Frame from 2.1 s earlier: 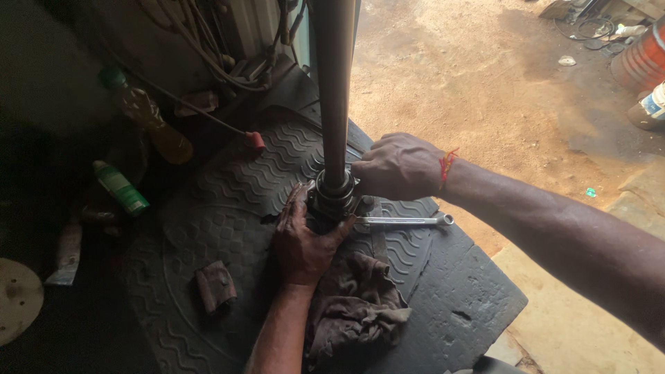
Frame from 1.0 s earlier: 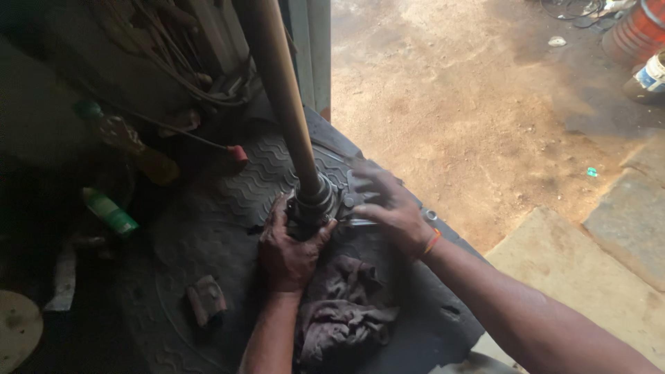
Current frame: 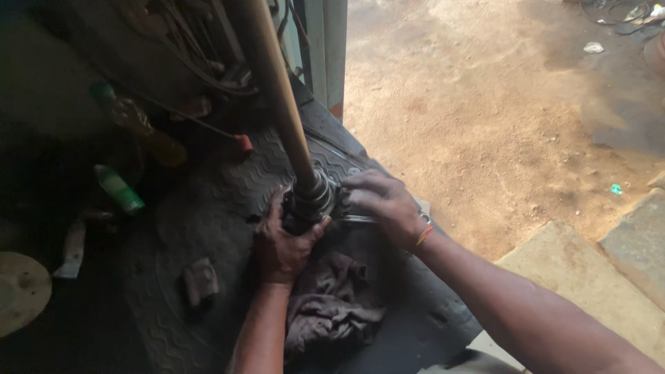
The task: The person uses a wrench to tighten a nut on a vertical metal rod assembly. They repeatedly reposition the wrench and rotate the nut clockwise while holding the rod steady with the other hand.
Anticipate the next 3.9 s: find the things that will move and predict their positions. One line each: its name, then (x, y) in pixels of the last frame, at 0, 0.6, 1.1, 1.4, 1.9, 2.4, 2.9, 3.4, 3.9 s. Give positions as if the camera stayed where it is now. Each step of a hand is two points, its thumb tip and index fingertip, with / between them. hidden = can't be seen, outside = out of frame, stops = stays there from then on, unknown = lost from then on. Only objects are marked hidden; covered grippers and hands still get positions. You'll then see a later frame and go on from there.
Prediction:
silver ring wrench: (372, 219) (372, 219) (372, 219) (372, 219) (372, 219) (381, 212) (407, 226) (391, 153) (380, 145)
left hand: (327, 220)/(291, 187) (327, 222)/(284, 189) (337, 238)/(281, 215) (332, 218)/(284, 177) (334, 222)/(285, 180) (331, 217)/(277, 179) (327, 218)/(278, 177) stops
right hand: (354, 204)/(345, 186) (352, 205)/(349, 184) (368, 181)/(358, 174) (340, 191)/(330, 169) (337, 194)/(336, 179) (370, 223)/(358, 202) (392, 212)/(387, 211) (340, 178)/(366, 178) (339, 179)/(347, 176)

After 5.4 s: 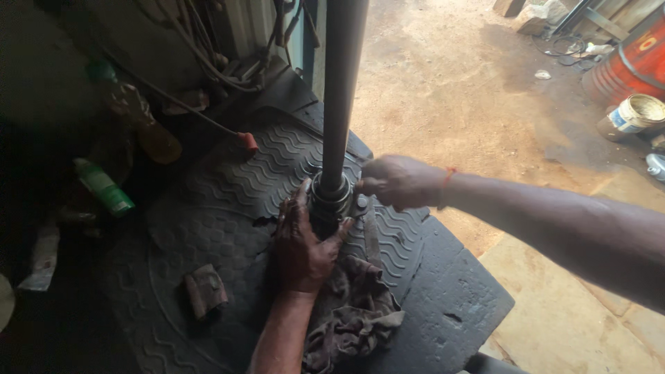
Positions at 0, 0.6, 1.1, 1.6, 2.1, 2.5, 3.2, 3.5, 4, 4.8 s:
silver ring wrench: (407, 190) (417, 172) (388, 131) (417, 177) (413, 168) (392, 129) (401, 137) (395, 143) (408, 165) (415, 199)
right hand: (356, 185)/(369, 190) (353, 184)/(364, 185) (364, 182)/(356, 181) (354, 182)/(361, 181) (357, 188)/(369, 187) (365, 178)/(365, 179) (367, 178)/(367, 179) (359, 183)/(361, 180) (355, 194)/(365, 198) (353, 191)/(375, 205)

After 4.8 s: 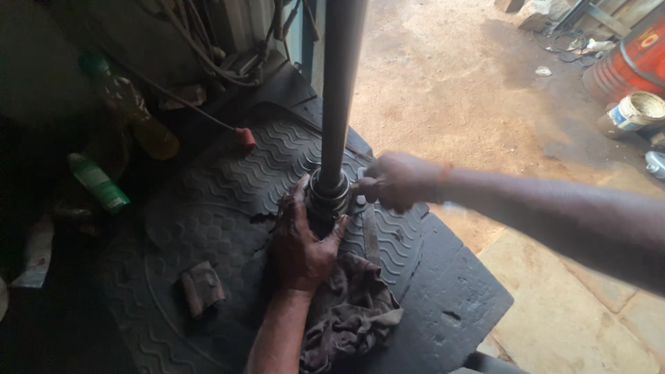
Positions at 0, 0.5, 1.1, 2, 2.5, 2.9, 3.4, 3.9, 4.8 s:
silver ring wrench: (414, 196) (413, 193) (422, 192) (405, 234) (403, 160) (406, 231) (401, 165) (412, 223) (442, 263)
right hand: (351, 188)/(373, 203) (360, 178)/(368, 192) (358, 185)/(367, 190) (358, 184)/(365, 206) (361, 161)/(366, 170) (359, 181)/(368, 203) (358, 165)/(358, 173) (350, 187)/(359, 207) (383, 224)/(389, 235)

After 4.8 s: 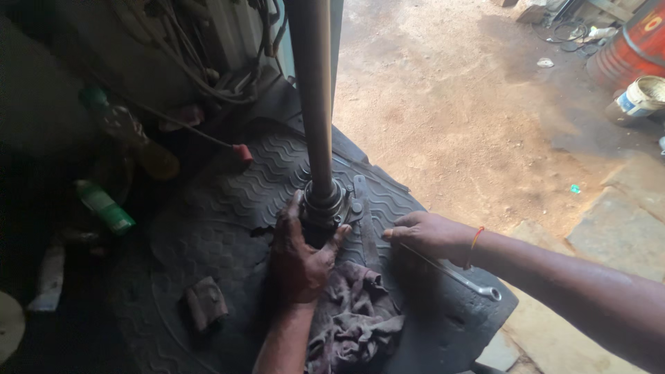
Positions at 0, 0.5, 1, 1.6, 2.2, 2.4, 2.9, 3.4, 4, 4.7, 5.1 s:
silver ring wrench: (445, 268) (399, 235) (388, 143) (407, 238) (392, 155) (411, 226) (396, 151) (412, 224) (389, 155) (390, 262) (390, 262)
right hand: (383, 231)/(391, 242) (349, 183)/(356, 206) (358, 192)/(364, 189) (352, 185)/(364, 206) (352, 180)/(367, 179) (350, 191)/(366, 210) (356, 194)/(361, 189) (355, 187)/(368, 207) (353, 179)/(358, 182) (349, 198)/(359, 188) (350, 196)/(353, 187)

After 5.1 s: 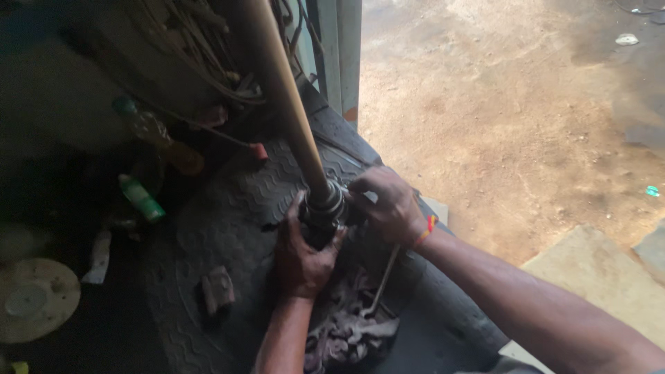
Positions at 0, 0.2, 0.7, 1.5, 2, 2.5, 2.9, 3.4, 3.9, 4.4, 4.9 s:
large crumpled greasy rag: (350, 324) (350, 324) (350, 324) (350, 324) (350, 324) (350, 324) (350, 324) (345, 324) (406, 283) (383, 219) (383, 219)
small dark nut: hidden hidden hidden (353, 193) (350, 195) (372, 220) (390, 240) (412, 265) stops
right hand: (351, 196)/(355, 187) (353, 200)/(350, 180) (347, 202)/(349, 185) (348, 205)/(345, 183) (347, 203)/(342, 185) (381, 208)/(373, 198) (407, 267)/(403, 260) (373, 368)/(360, 346) (404, 275)/(405, 229) (312, 263)/(351, 180) (342, 258)/(356, 199)

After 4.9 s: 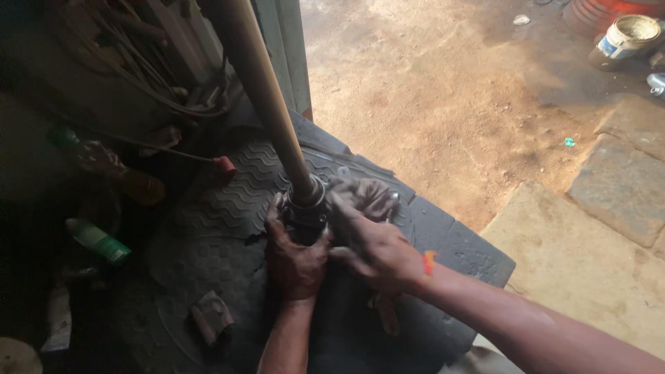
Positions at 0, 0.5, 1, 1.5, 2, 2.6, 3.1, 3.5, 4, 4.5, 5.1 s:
large crumpled greasy rag: (366, 197) (350, 201) (345, 200) (344, 197) (342, 192) (371, 172) (339, 192) (336, 189) (339, 195) stops
right hand: (334, 247)/(336, 186) (338, 196)/(326, 163) (331, 180)/(338, 170) (331, 181)/(335, 166) (329, 182)/(337, 175) (384, 131)/(383, 125) (327, 195)/(339, 182) (335, 198)/(331, 184) (326, 194)/(343, 183) (335, 193)/(352, 188) (333, 167)/(331, 168)

